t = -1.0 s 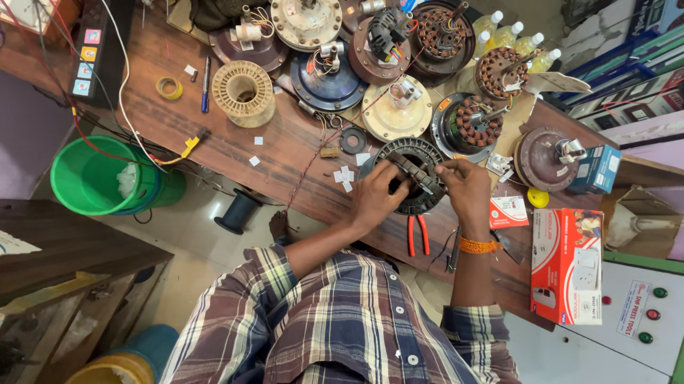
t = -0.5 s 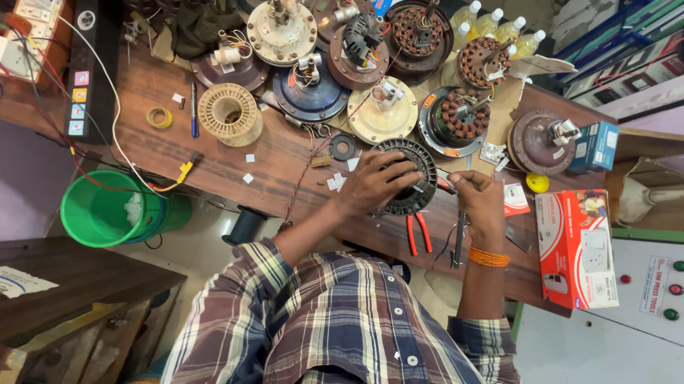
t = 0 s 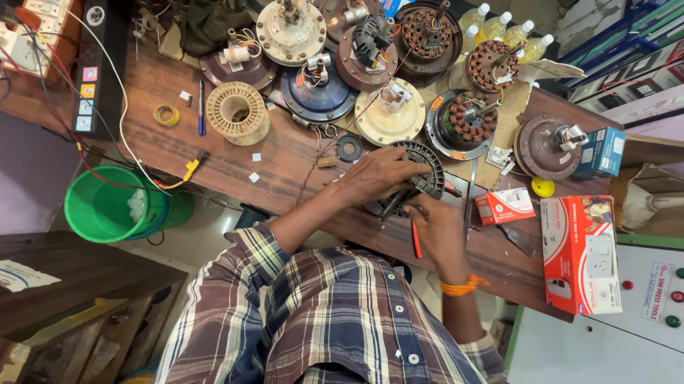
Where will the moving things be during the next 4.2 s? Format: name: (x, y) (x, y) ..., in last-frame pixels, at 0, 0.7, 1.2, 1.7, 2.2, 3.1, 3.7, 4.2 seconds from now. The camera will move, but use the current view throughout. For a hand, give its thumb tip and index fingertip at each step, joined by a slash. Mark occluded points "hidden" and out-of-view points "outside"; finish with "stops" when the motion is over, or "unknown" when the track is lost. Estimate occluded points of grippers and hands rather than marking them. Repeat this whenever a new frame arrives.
left hand: (406, 186)/(430, 171) (406, 207)/(407, 200) (405, 185)/(399, 185) (410, 181)/(403, 166) (408, 181)/(435, 175) (397, 201)/(411, 198) (406, 183)/(403, 181) (410, 180)/(403, 174)
right hand: (405, 207)/(410, 203) (413, 215)/(417, 210) (422, 162)/(427, 162) (440, 173)/(438, 172) (428, 194)/(432, 193) (408, 215)/(410, 213) (423, 160)/(421, 158) (436, 176)/(433, 174)

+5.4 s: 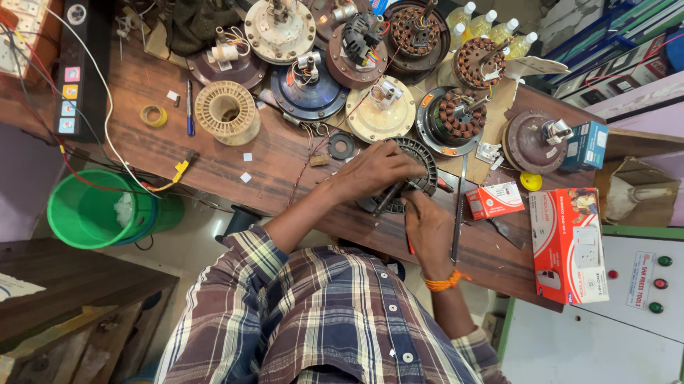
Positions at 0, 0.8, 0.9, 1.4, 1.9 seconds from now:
left hand: (400, 182)/(424, 172) (390, 190)/(387, 185) (389, 188)/(384, 185) (398, 177)/(386, 172) (398, 181)/(432, 156)
right hand: (407, 202)/(407, 197) (419, 168)/(421, 163) (417, 160)/(419, 158) (436, 178)/(433, 179) (425, 193)/(426, 190)

